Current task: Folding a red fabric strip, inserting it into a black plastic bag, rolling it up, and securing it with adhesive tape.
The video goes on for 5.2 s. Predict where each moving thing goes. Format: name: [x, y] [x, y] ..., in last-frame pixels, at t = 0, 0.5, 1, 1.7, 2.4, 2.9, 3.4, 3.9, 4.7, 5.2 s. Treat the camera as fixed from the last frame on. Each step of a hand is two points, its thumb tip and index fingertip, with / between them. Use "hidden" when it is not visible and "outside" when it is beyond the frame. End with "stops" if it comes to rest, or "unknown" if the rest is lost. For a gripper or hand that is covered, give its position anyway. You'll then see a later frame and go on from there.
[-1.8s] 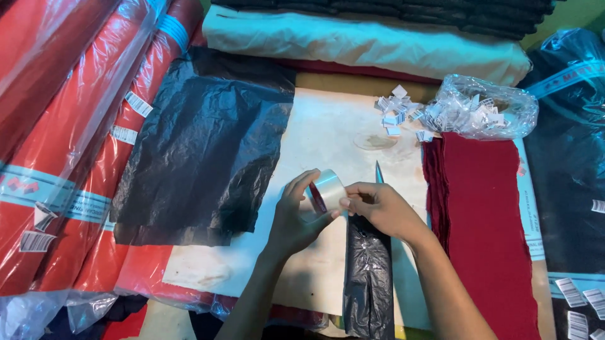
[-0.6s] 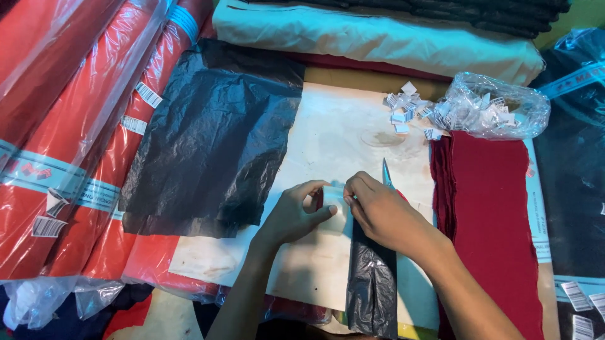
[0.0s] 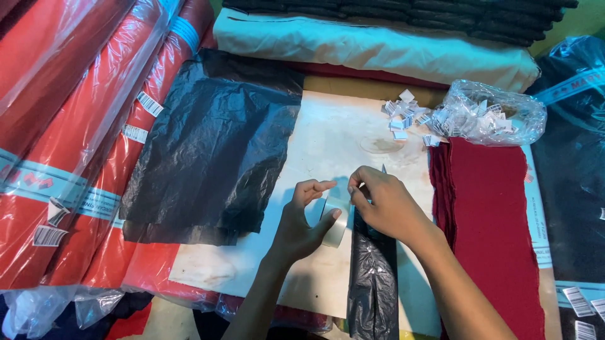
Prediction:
roll of clear adhesive tape: [333, 223] [332, 224] [334, 223] [331, 227] [328, 227] [328, 226] [326, 204] [318, 156] [321, 163] [321, 163]
red-handled scissors: [388, 189] [388, 189] [392, 198] [396, 212] [377, 215] [381, 213] [411, 185] [410, 173] [419, 181] [419, 181]
black plastic-wrapped package: [373, 274] [374, 274] [374, 258] [374, 258] [374, 258] [374, 258] [374, 258] [374, 258] [385, 249] [382, 253]
left hand: [340, 210]/[326, 189] [341, 210]/[343, 191] [339, 211]/[342, 190] [339, 218]/[342, 191] [339, 219]/[343, 195] [338, 218]/[340, 188] [343, 194]/[345, 172] [338, 176]/[354, 168] [377, 188]/[373, 166] [372, 186]/[367, 164]
right hand: [355, 188]/[354, 193] [356, 191]/[352, 177] [392, 220]/[399, 198] [389, 254]/[394, 194] [379, 242]/[367, 202] [392, 235]/[376, 206] [408, 203]/[420, 186] [397, 190]/[394, 182] [388, 193]/[391, 193] [387, 196]/[392, 192]

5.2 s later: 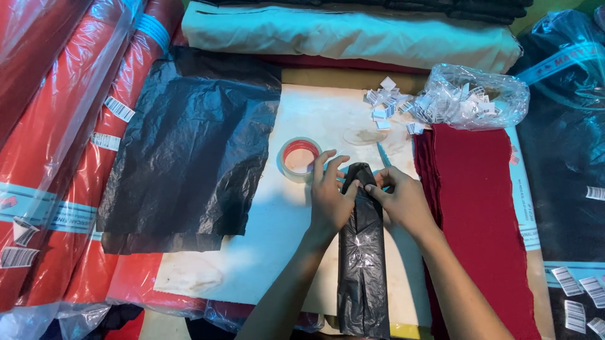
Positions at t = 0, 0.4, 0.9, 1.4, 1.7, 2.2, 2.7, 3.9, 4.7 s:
black plastic-wrapped package: [362, 250] [362, 251] [363, 252] [363, 255] [364, 261] [360, 269] [359, 272] [357, 276] [357, 277]
left hand: [353, 180]/[347, 158] [346, 184]/[348, 158] [355, 189]/[360, 169] [357, 198]/[350, 175] [356, 198]/[350, 177] [351, 215]/[348, 189] [350, 223]/[357, 198] [353, 224]/[365, 217] [355, 236]/[359, 228]
right hand: [370, 189]/[375, 184] [372, 193]/[375, 186] [368, 183]/[369, 182] [366, 188]/[368, 172] [368, 196]/[364, 188] [368, 222]/[362, 214] [366, 239]/[363, 225] [362, 198]/[360, 194] [370, 236]/[368, 235]

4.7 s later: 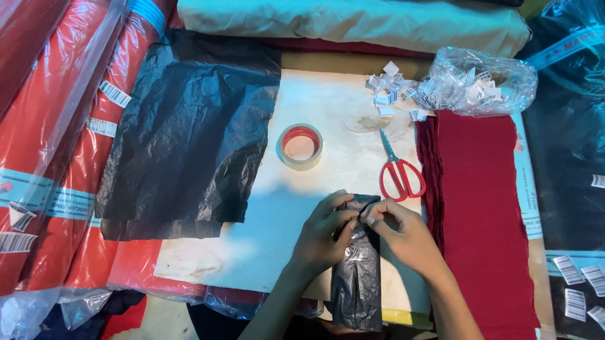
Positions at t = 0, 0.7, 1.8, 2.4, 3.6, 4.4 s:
black plastic-wrapped package: [356, 263] [357, 262] [354, 265] [358, 263] [365, 197] [349, 239]
left hand: [355, 221]/[358, 214] [347, 234]/[352, 230] [351, 242]/[349, 227] [328, 249]/[341, 238] [330, 241]/[331, 225] [346, 200]/[344, 196]
right hand: [370, 221]/[368, 220] [364, 230]/[362, 229] [364, 235]/[364, 225] [388, 271]/[390, 246] [433, 237]/[422, 203] [364, 213]/[367, 216]

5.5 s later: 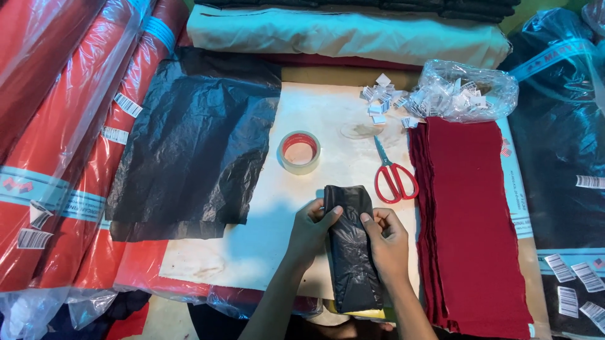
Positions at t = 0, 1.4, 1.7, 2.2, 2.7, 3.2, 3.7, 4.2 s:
left hand: [340, 208]/[343, 205] [343, 196]/[332, 211] [337, 194]/[337, 203] [341, 192]/[338, 194] [342, 192]/[341, 197] [341, 199]/[346, 205] [343, 202]/[344, 192] [349, 208]/[351, 193]
right hand: [366, 216]/[369, 224] [352, 219]/[368, 226] [349, 220]/[370, 223] [351, 220]/[368, 223] [347, 217]/[364, 217] [367, 217]/[369, 222] [371, 212]/[373, 200] [362, 209]/[359, 204]

